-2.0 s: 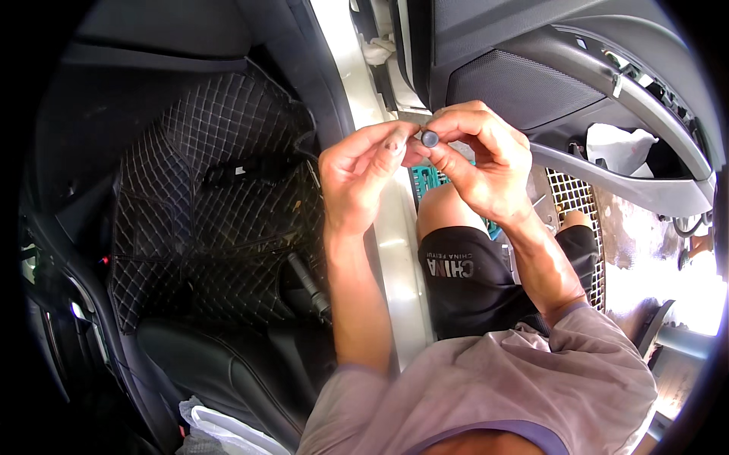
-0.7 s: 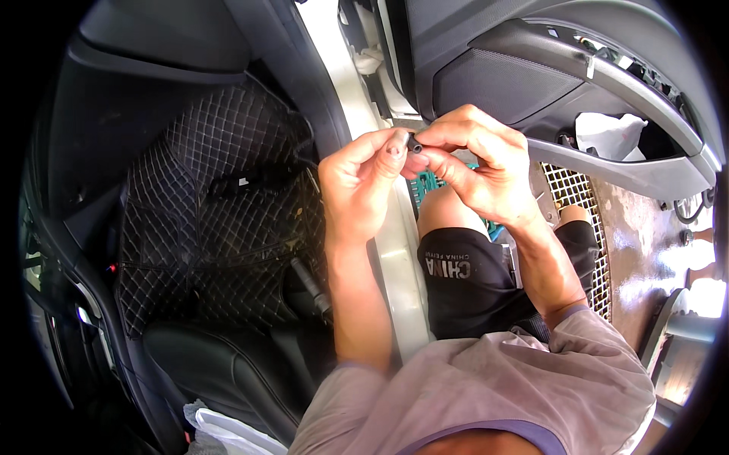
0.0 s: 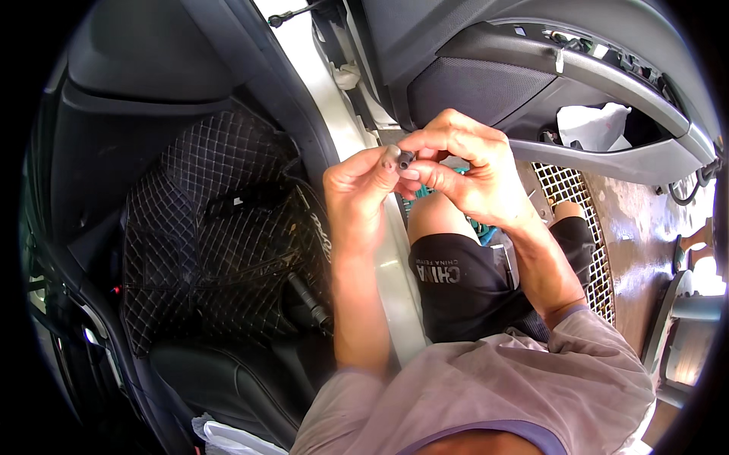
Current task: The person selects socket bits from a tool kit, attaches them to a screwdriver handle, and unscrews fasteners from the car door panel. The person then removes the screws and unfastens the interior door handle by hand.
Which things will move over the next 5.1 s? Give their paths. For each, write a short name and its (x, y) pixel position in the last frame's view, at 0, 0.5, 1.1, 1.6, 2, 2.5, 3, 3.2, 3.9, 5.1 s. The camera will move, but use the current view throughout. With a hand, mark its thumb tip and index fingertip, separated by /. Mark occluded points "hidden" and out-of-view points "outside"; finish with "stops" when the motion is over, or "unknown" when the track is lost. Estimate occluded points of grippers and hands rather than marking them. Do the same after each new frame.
short black socket bit: (406, 159) (407, 143) (394, 152) (384, 156) (382, 155) (379, 150) (390, 152) (390, 156) (387, 162) (371, 165)
left hand: (391, 154)/(409, 148) (386, 146)/(407, 139) (373, 145)/(401, 147) (365, 146)/(397, 143) (362, 145)/(399, 141) (359, 143)/(398, 141) (378, 160)/(399, 143) (382, 165)/(393, 142) (381, 175)/(372, 148) (376, 181)/(367, 141)
right hand: (414, 170)/(408, 144) (415, 156)/(410, 133) (405, 163)/(398, 140) (397, 170)/(388, 145) (395, 170)/(389, 148) (395, 167)/(387, 141) (405, 163)/(395, 136) (406, 170)/(393, 138) (397, 181)/(384, 149) (382, 185)/(366, 158)

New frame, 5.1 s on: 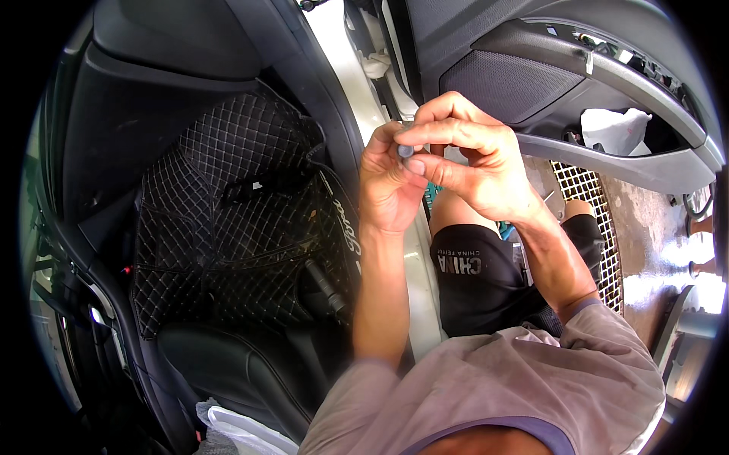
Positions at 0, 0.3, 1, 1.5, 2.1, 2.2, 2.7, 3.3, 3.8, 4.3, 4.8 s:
left hand: (409, 167)/(401, 127) (413, 163)/(404, 128) (408, 164)/(405, 138) (406, 165)/(408, 137) (386, 152)/(392, 139) (375, 147)/(386, 138) (409, 158)/(406, 154) (444, 146)/(444, 136) (463, 148)/(451, 138) (461, 146)/(442, 137) (458, 148)/(438, 134)
right hand: (416, 170)/(403, 142) (417, 169)/(406, 140) (409, 167)/(412, 144) (407, 166)/(418, 148) (406, 157)/(407, 138) (403, 152)/(399, 135) (318, 197)/(314, 196) (287, 196)/(284, 204) (301, 197)/(294, 191) (295, 194)/(286, 191) (280, 206)/(273, 208)

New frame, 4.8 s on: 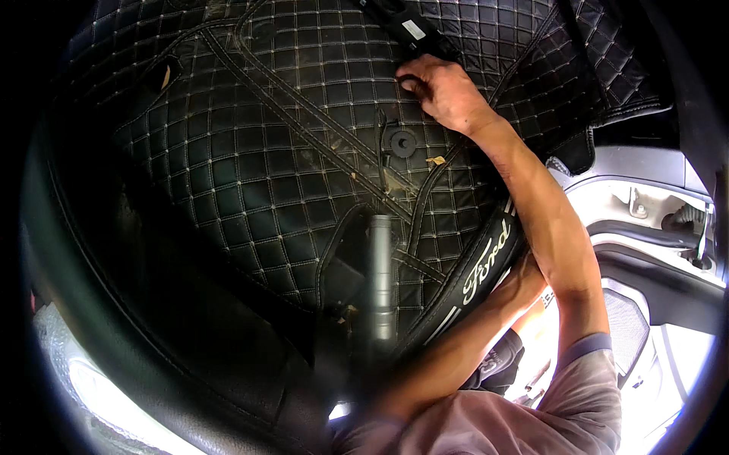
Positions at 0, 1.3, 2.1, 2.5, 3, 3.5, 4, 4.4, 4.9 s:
thin L-shaped socket wrench: (382, 151) (382, 151) (382, 151) (382, 151) (382, 151) (401, 149) (496, 143) (609, 195) (612, 207)
left hand: (550, 268)/(556, 242) (552, 267)/(557, 252) (537, 259)/(533, 240) (533, 258)/(535, 242) (555, 264)/(556, 235) (550, 268)/(550, 245) (546, 282)/(547, 266) (584, 197)/(591, 194) (590, 206)/(600, 184)
right hand: (406, 84)/(396, 72) (388, 73)/(373, 66) (460, 126)/(449, 102) (464, 137)/(455, 110) (409, 128)/(397, 111) (420, 123)/(414, 113) (507, 151)/(502, 118) (598, 209)/(614, 187) (601, 225)/(619, 205)

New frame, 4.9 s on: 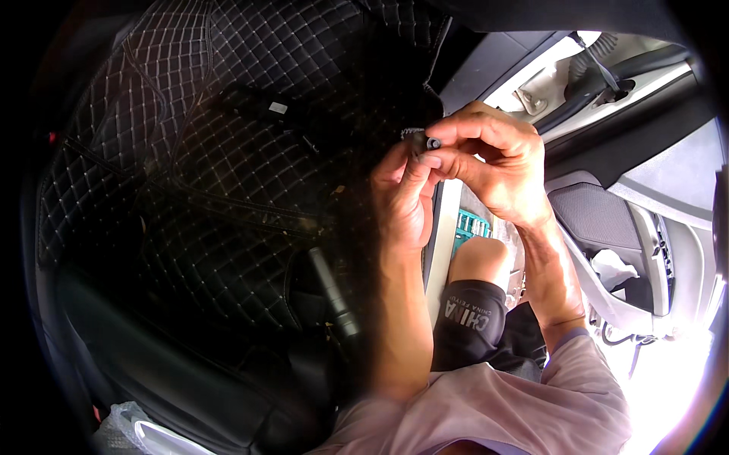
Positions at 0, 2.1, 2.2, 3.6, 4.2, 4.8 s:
thin L-shaped socket wrench: (424, 141) (458, 301) (458, 301) hidden hidden hidden
black-handled socket screwdriver: hidden (454, 334) (453, 335) (547, 319) (558, 320) (548, 313)
small dark screw: hidden (418, 147) (419, 147) (550, 297) (558, 300) hidden
left hand: (414, 154)/(432, 127) (421, 142)/(422, 142) (422, 143)/(423, 142) (551, 287)/(552, 289) (560, 293)/(560, 295) (547, 289)/(546, 291)
right hand: (433, 159)/(433, 133) (461, 316)/(463, 319) (460, 316)/(462, 319) (544, 339)/(554, 311) (552, 329)/(558, 309) (547, 323)/(545, 308)

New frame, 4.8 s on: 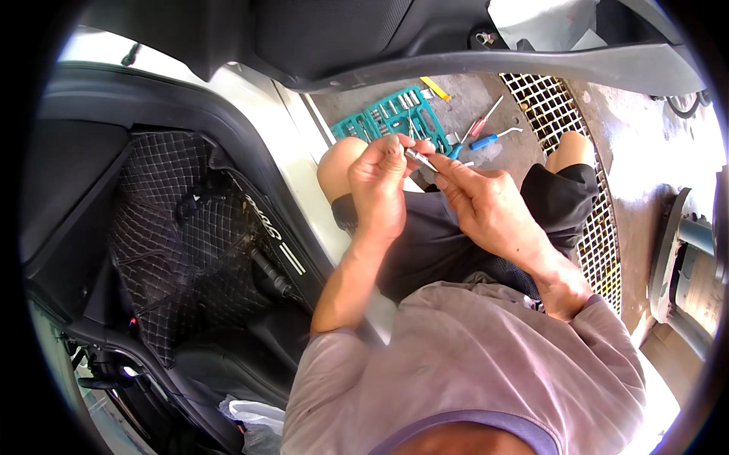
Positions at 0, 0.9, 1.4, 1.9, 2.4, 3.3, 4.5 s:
black-handled socket screwdriver: (431, 167) (414, 213) (423, 188) (480, 195) (599, 146) hidden hidden
left hand: (397, 143)/(411, 141) (318, 142)/(316, 143) (316, 124)/(305, 120) (404, 105)/(405, 101) outside unknown
right hand: (444, 178)/(431, 160) (456, 237)/(442, 212) (484, 231)/(480, 214) (468, 189)/(467, 185) (557, 190)/(580, 132) (681, 94)/(682, 72) unknown

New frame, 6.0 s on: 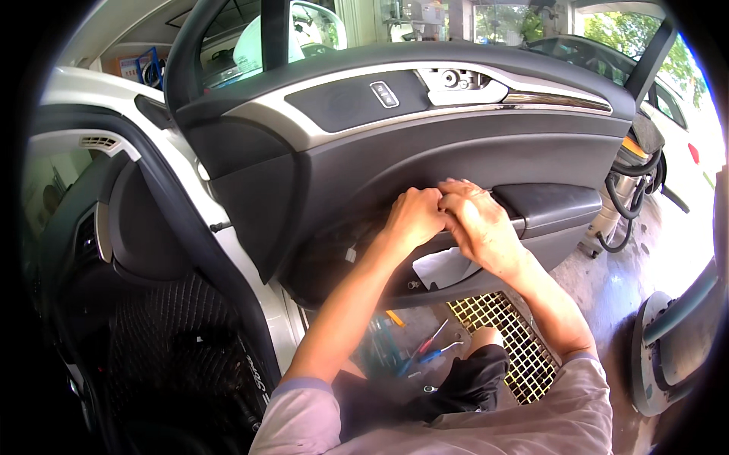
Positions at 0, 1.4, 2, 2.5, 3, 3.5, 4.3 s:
left hand: (444, 213)/(436, 208) (439, 207)/(431, 205) (439, 205)/(428, 205) (437, 204)/(427, 202) (438, 202)/(429, 200) (433, 204)/(428, 202) (437, 198)/(429, 192)
right hand: (452, 213)/(451, 198) (452, 217)/(451, 205) (454, 224)/(454, 208) (445, 224)/(444, 209) (442, 217)/(449, 199) (445, 221)/(450, 205) (457, 197)/(462, 180)

